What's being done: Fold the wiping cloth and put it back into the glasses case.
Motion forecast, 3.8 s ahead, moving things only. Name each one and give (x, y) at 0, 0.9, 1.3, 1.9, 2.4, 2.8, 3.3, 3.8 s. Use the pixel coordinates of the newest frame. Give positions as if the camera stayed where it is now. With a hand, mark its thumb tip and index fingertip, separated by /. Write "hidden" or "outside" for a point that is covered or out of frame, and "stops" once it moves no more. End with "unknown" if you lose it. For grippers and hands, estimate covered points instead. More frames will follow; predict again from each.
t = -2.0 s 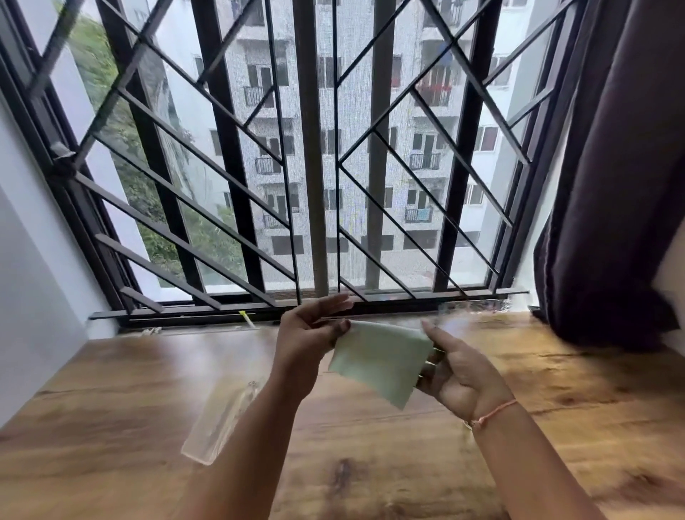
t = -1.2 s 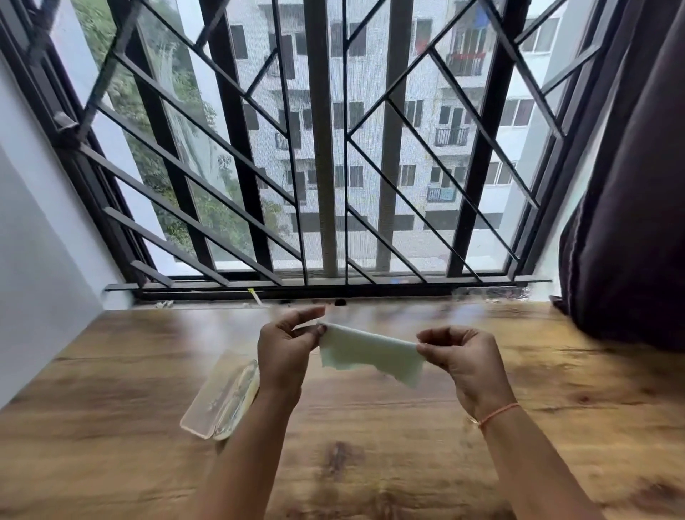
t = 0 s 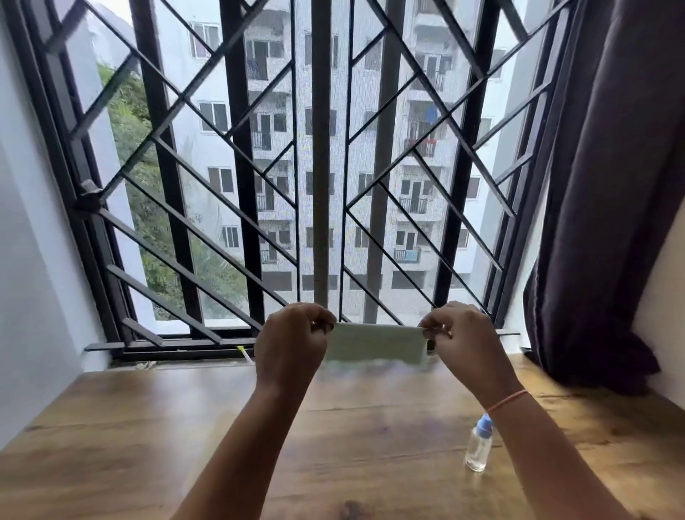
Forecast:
pale green wiping cloth: (376, 344) (384, 376) (379, 380) (405, 383) (392, 374) (399, 378) stops
left hand: (324, 324)/(337, 317) (370, 336)/(371, 323) (382, 322)/(386, 324) (389, 376)/(403, 380) (375, 352)/(357, 322) (369, 362)/(356, 338) (369, 380)/(358, 338) (371, 368)/(362, 332)
right hand: (435, 333)/(420, 330) (398, 349)/(400, 330) (370, 360)/(381, 319) (418, 373)/(403, 333) (413, 381)/(411, 340) (412, 378)/(415, 354) (420, 385)/(420, 345) (424, 366)/(416, 346)

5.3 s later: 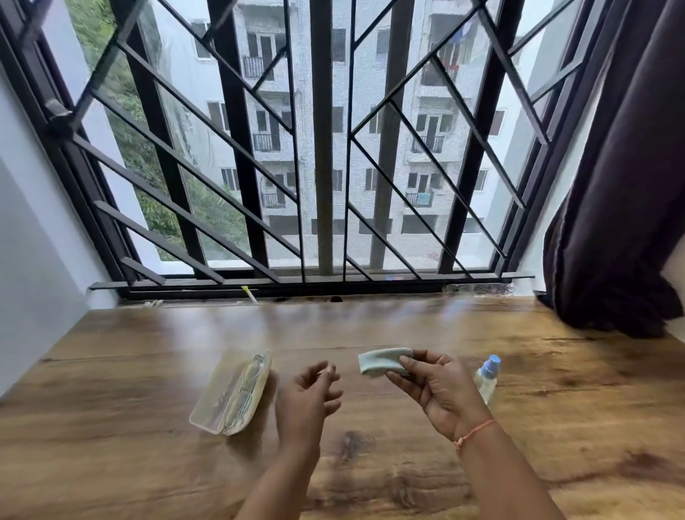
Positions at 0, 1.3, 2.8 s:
pale green wiping cloth: (383, 361) (322, 389) hidden
translucent plastic glasses case: (231, 395) (317, 400) (334, 405)
left hand: (321, 364)/(319, 364) (280, 392)/(279, 375) (302, 400)/(302, 388)
right hand: (399, 362)/(400, 357) (334, 389)/(337, 383) (369, 397)/(367, 388)

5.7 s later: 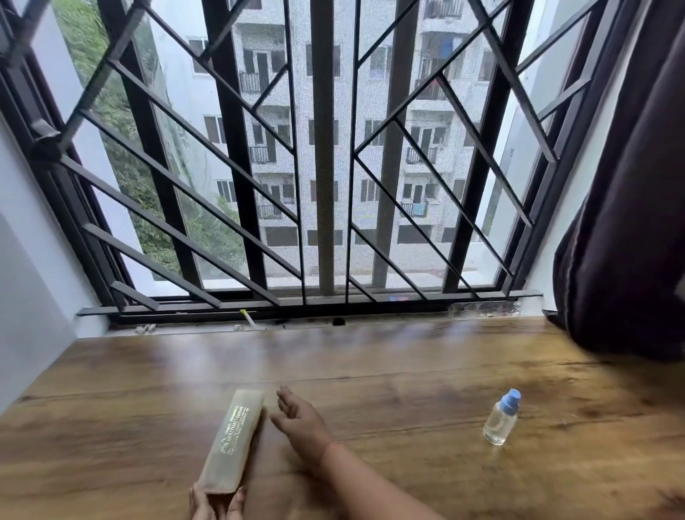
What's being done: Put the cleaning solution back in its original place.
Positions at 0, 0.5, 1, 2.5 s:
small clear spray bottle with blue cap: (502, 418) (502, 418) (503, 419) (271, 357)
right hand: (274, 422)/(286, 391) (498, 461)/(516, 430) (494, 455)/(496, 427) (281, 388)/(277, 361)

